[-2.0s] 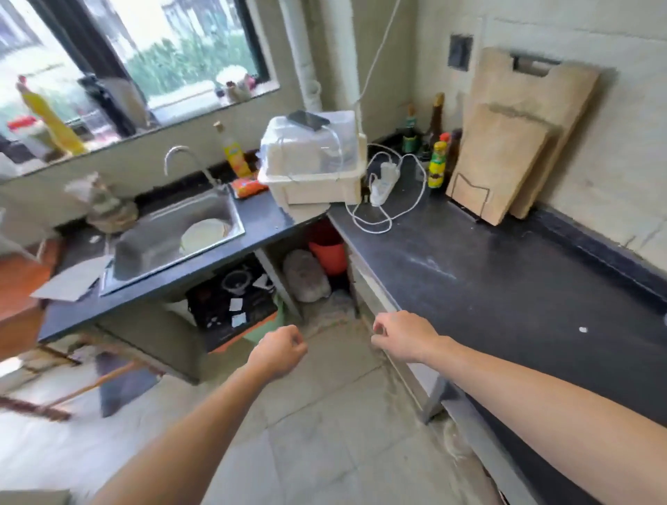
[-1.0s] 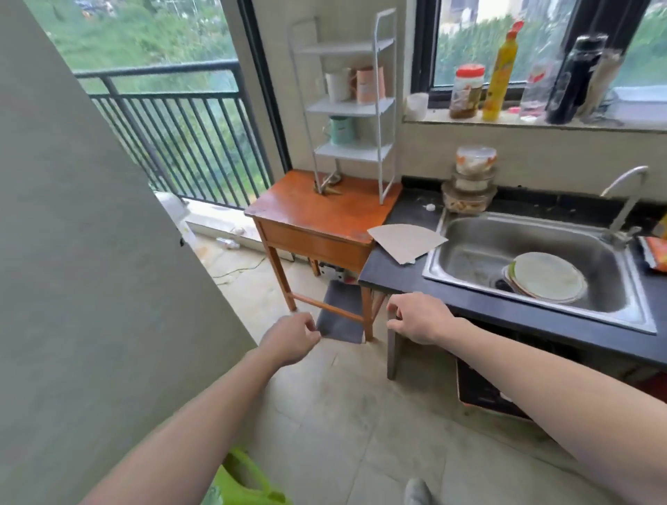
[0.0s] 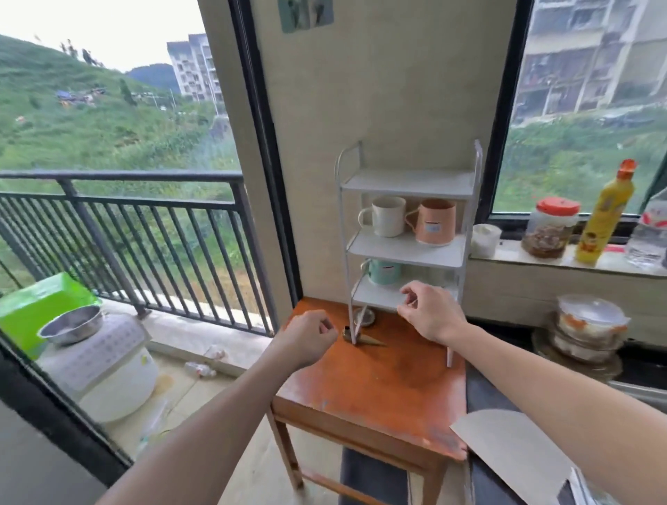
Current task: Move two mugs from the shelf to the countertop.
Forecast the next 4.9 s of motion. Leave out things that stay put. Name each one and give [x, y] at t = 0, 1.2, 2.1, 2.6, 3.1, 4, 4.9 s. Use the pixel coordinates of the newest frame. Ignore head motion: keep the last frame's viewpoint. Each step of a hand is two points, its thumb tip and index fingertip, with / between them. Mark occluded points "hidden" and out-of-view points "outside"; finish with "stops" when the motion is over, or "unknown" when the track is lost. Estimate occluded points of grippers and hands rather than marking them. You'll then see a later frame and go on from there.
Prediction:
white ceramic mug: [388, 217] [386, 220] [379, 234] [428, 343] outside hidden hidden
salmon pink mug: [436, 222] [425, 225] [422, 242] [497, 372] hidden hidden hidden
left hand: [338, 329]/[335, 336] [369, 219]/[364, 208] [364, 236]/[369, 243] [400, 332]/[389, 346] outside unknown
right hand: [400, 305]/[401, 293] [411, 225]/[423, 220] [431, 238]/[423, 246] [527, 384]/[510, 391] unknown

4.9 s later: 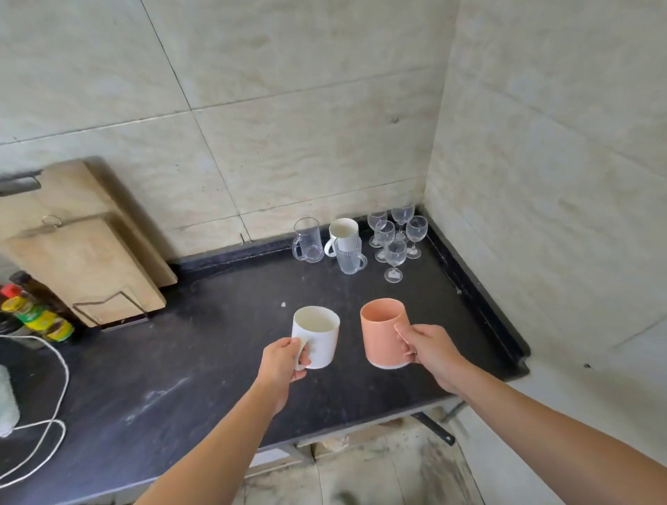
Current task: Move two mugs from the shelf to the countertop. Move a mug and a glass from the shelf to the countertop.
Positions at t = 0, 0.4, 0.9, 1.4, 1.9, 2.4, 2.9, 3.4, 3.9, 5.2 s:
white ceramic mug: [316, 335] [311, 291] [314, 264] stops
salmon pink mug: [386, 332] [356, 295] [350, 280] [354, 284] stops
left hand: [297, 346]/[308, 353] [297, 299]/[304, 301] [301, 270]/[305, 275] [284, 273]/[284, 274] [247, 376]/[249, 377] outside unknown
right hand: [398, 324]/[399, 346] [365, 291]/[367, 302] [358, 282]/[356, 291] [371, 288]/[373, 286] [310, 335]/[303, 331] outside unknown

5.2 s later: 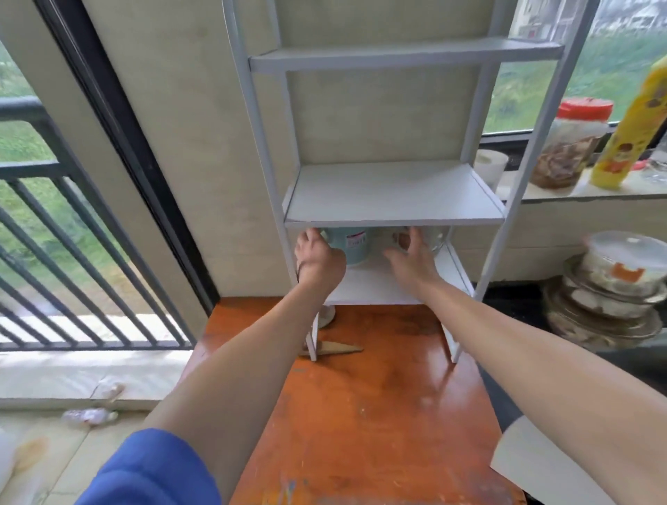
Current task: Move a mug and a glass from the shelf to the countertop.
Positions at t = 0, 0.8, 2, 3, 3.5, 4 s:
mint green mug: [350, 244] [352, 290] hidden hidden hidden hidden
clear patterned glass mug: [427, 239] [428, 270] hidden hidden hidden hidden
left hand: [328, 258]/[321, 231] [337, 293]/[335, 300] unknown
right hand: [387, 248]/[400, 222] [430, 290]/[420, 322] unknown

